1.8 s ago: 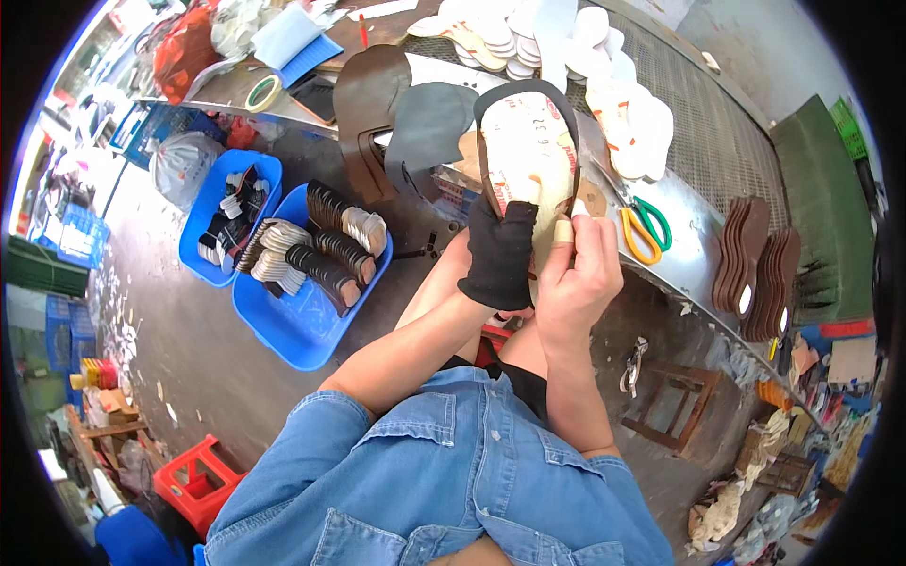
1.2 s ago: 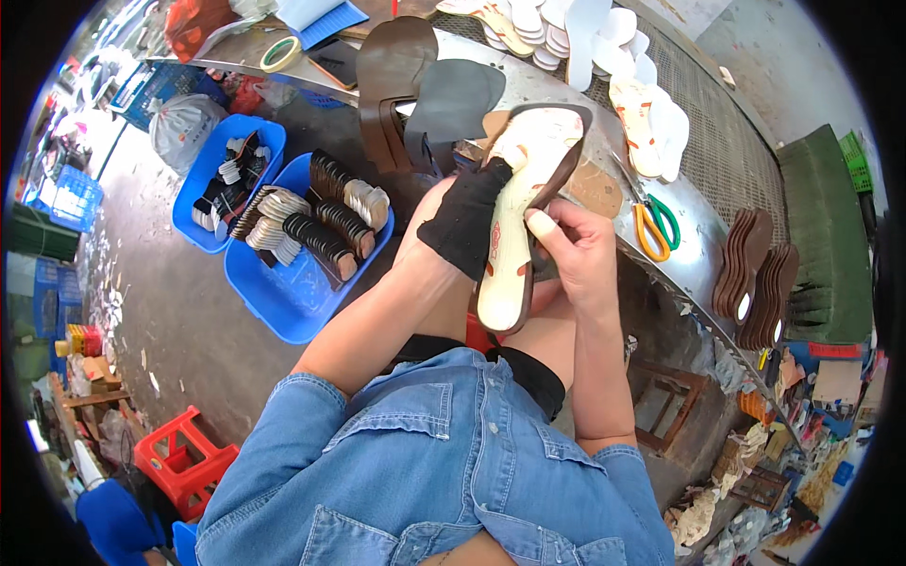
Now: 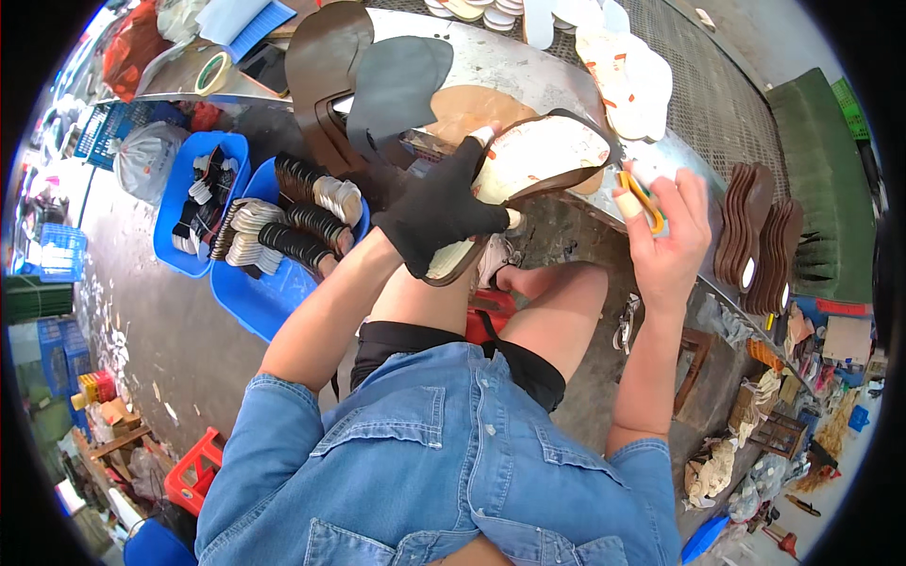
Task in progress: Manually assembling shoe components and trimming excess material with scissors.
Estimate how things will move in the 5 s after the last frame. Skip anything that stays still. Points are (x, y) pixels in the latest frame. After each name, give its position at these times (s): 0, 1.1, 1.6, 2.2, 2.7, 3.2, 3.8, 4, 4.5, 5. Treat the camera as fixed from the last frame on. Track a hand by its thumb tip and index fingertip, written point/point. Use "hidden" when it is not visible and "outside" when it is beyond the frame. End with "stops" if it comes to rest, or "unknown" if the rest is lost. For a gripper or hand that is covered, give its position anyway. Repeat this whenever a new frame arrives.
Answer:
brown leather-wrapped insole: (512, 181) (533, 208) (540, 221) (525, 188) (530, 207) (555, 214) (534, 205) (523, 209) (496, 205) (525, 185)
left hand: (517, 223)/(496, 128) (531, 244)/(526, 166) (513, 254)/(538, 174) (539, 189)/(523, 169) (513, 153)/(531, 150) (550, 218)/(553, 196) (521, 177)/(530, 164) (509, 170)/(525, 154) (473, 137)/(495, 127) (531, 216)/(491, 147)
right hand: (625, 196)/(631, 173) (577, 236)/(592, 231) (564, 247)/(588, 231) (518, 235)/(524, 239) (538, 230)/(535, 233) (625, 179)/(584, 164) (572, 200)/(564, 200) (529, 217)/(538, 205) (502, 269)/(514, 252) (528, 260)/(535, 214)

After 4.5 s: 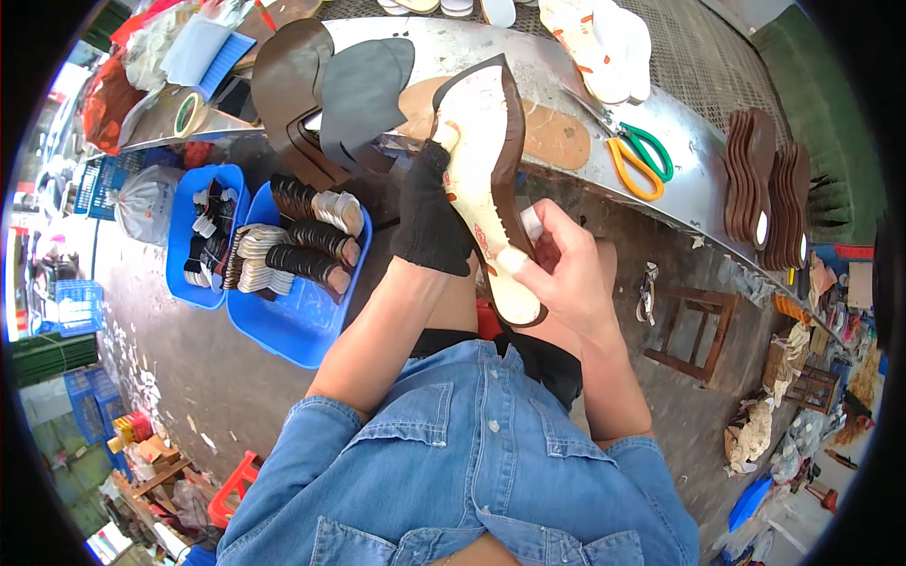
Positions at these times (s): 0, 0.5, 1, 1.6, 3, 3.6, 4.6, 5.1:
brown leather-wrapped insole: (484, 191) (511, 165) (490, 182) (511, 171) (523, 173) (776, 171) (755, 179) (755, 179)
brown leather cover with grey backing: (361, 102) (361, 102) (361, 102) (361, 102) (361, 102) (361, 102) (368, 103) (382, 104)
left hand: (445, 123)/(471, 109) (523, 197)/(472, 131) (464, 119)/(455, 122) (500, 163)/(478, 156) (484, 151)/(499, 147) (436, 198)/(446, 194) (323, 107)/(312, 97) (333, 117)/(327, 117)
right hand: (502, 257)/(513, 237) (527, 245)/(528, 193) (511, 280)/(516, 227) (524, 269)/(534, 217) (525, 193)/(546, 181) (767, 207)/(786, 213) (449, 162)/(450, 147) (418, 70)/(418, 65)

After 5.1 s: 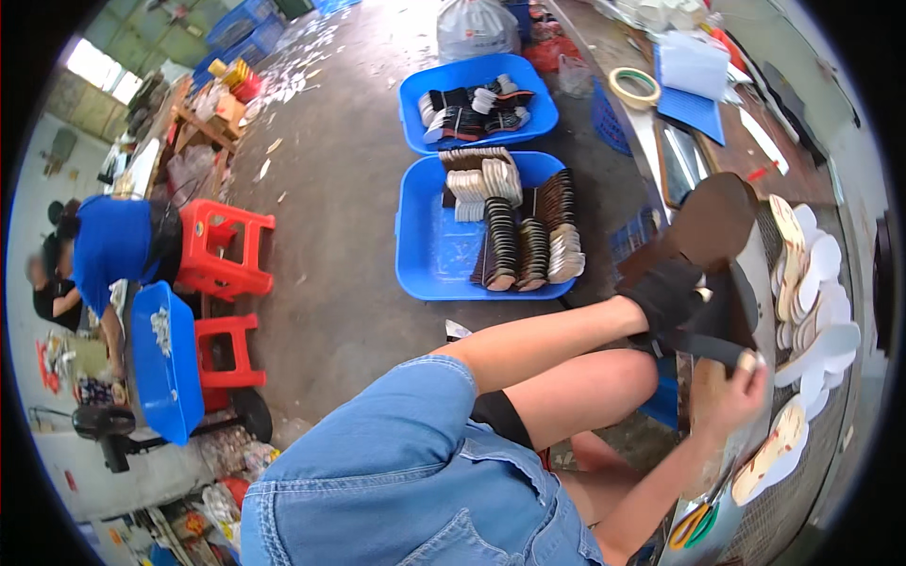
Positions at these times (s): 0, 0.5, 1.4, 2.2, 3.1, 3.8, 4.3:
brown leather cover with grey backing: (708, 328) (697, 370) (689, 433) (709, 436) (721, 451) (727, 449) (720, 462)
cream insole board with orange marks: (770, 450) (770, 450) (770, 450) (698, 504) (686, 489) (727, 477) (721, 461)
left hand: (695, 298)/(692, 286) (713, 329)/(718, 328) (698, 432)/(698, 426) (730, 420)/(723, 417) (731, 455)/(728, 442) (694, 487)/(709, 480) (711, 480)/(722, 466)
right hand: (742, 360)/(744, 352) (675, 446)/(688, 434) (741, 499)/(741, 500) (692, 531)/(707, 516) (678, 510)/(683, 501) (688, 519)/(684, 504) (667, 504)/(671, 495)

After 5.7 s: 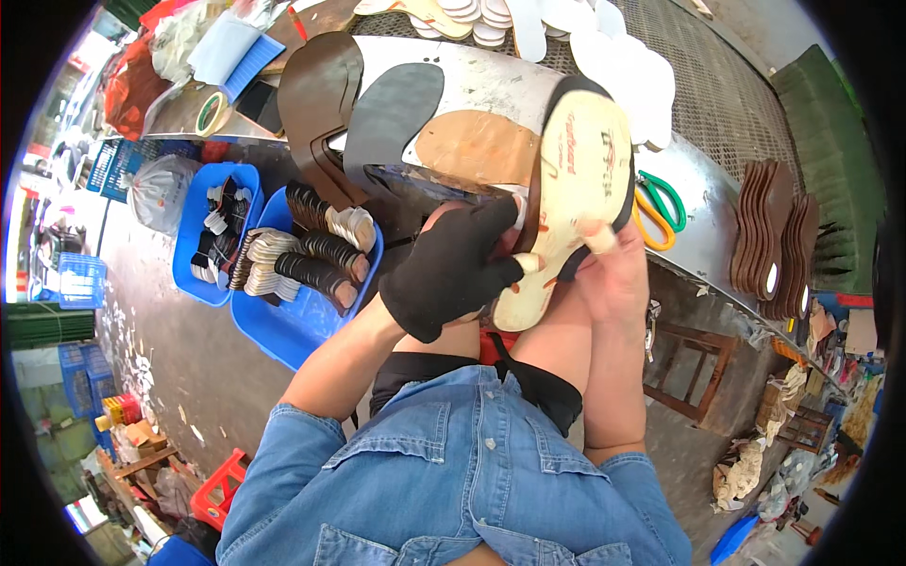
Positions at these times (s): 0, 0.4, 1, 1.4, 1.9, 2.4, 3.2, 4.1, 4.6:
brown leather cover with grey backing: (569, 198) (563, 198) (540, 190) (535, 239) (533, 213) (574, 219) (552, 241) (552, 311) (584, 179)
cream insole board with orange marks: (569, 205) (555, 213) (536, 202) (533, 265) (529, 191) (527, 198) (531, 214) (522, 287) (583, 152)
left hand: (520, 264)/(508, 233) (523, 206)/(525, 157) (518, 221)/(524, 187) (506, 239)/(521, 152) (528, 219)/(524, 191) (527, 228)/(530, 198) (516, 218)/(524, 181) (494, 300)/(538, 217) (533, 240)/(557, 172)
right hand: (589, 220)/(584, 189) (565, 233)/(561, 201) (562, 236)/(559, 204) (566, 268)/(560, 235) (566, 219)/(583, 221) (598, 197)/(583, 215) (562, 215)/(552, 230) (644, 216)/(651, 194) (666, 174)/(666, 164)

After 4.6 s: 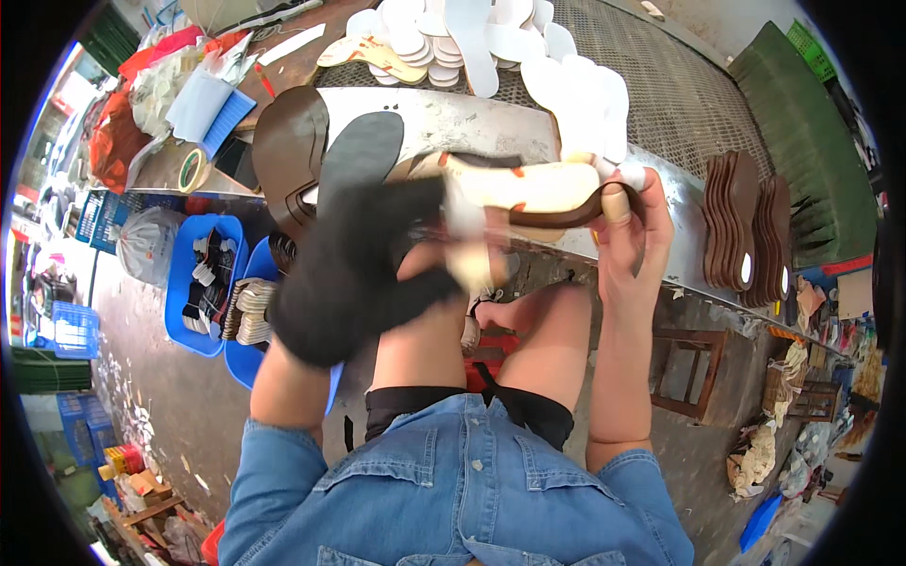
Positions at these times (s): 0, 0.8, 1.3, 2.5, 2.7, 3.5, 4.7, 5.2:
brown leather cover with grey backing: (517, 212) (484, 206) (486, 302) (479, 284) (488, 282) (490, 283) (491, 289) (487, 261)
cream insole board with orange marks: (512, 187) (465, 204) (479, 259) (481, 257) (490, 255) (494, 256) (490, 282) (487, 255)
left hand: (470, 277)/(484, 213) (458, 215)/(463, 181) (451, 228)/(489, 235) (445, 224)/(456, 209) (478, 241)/(483, 217) (483, 239)/(489, 212) (479, 218)/(487, 211) (477, 262)/(480, 215)
right hand: (602, 190)/(602, 180) (517, 266)/(528, 247) (539, 265)/(526, 239) (486, 261)/(485, 254) (529, 226)/(543, 219) (532, 254)/(533, 244) (507, 243)/(506, 225) (527, 249)/(523, 239)

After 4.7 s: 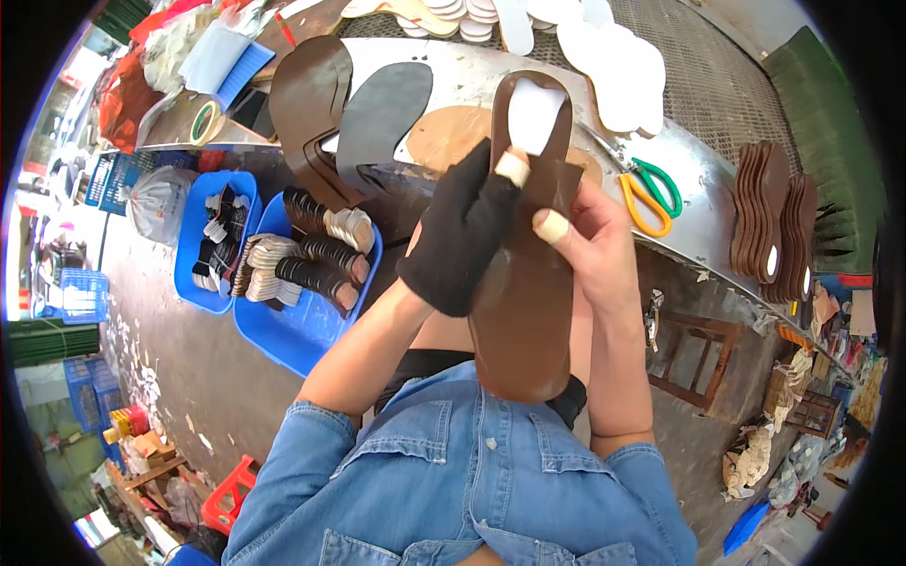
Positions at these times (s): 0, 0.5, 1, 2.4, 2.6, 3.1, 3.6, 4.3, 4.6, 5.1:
scissors with green and yellow handles: (634, 178) (634, 178) (634, 178) (634, 178) (634, 178) (634, 178) (634, 178) (634, 178) (632, 180) (611, 253)
brown leather cover with grey backing: (527, 248) (523, 219) (518, 209) (525, 228) (501, 265) (448, 288) (437, 309) (396, 277) (365, 267) (361, 299)
cream insole board with orange marks: (527, 241) (523, 212) (518, 202) (525, 221) (504, 259) (454, 284) (441, 306) (399, 274) (368, 266) (365, 297)
left hand: (521, 169)/(527, 165) (513, 218)/(518, 170) (500, 196)/(500, 172) (507, 205)/(497, 198) (521, 218)/(514, 207) (491, 204)/(510, 183) (485, 197)/(514, 188) (464, 212)/(470, 178) (436, 239)/(440, 184) (411, 225)/(437, 208)
right hand: (548, 199)/(547, 181) (568, 209)/(562, 199) (548, 225)/(546, 219) (538, 227)/(537, 206) (568, 218)/(556, 217) (570, 171)/(552, 186) (565, 200)/(535, 208) (585, 195)/(570, 188) (655, 194)/(663, 174) (610, 272)/(614, 249)

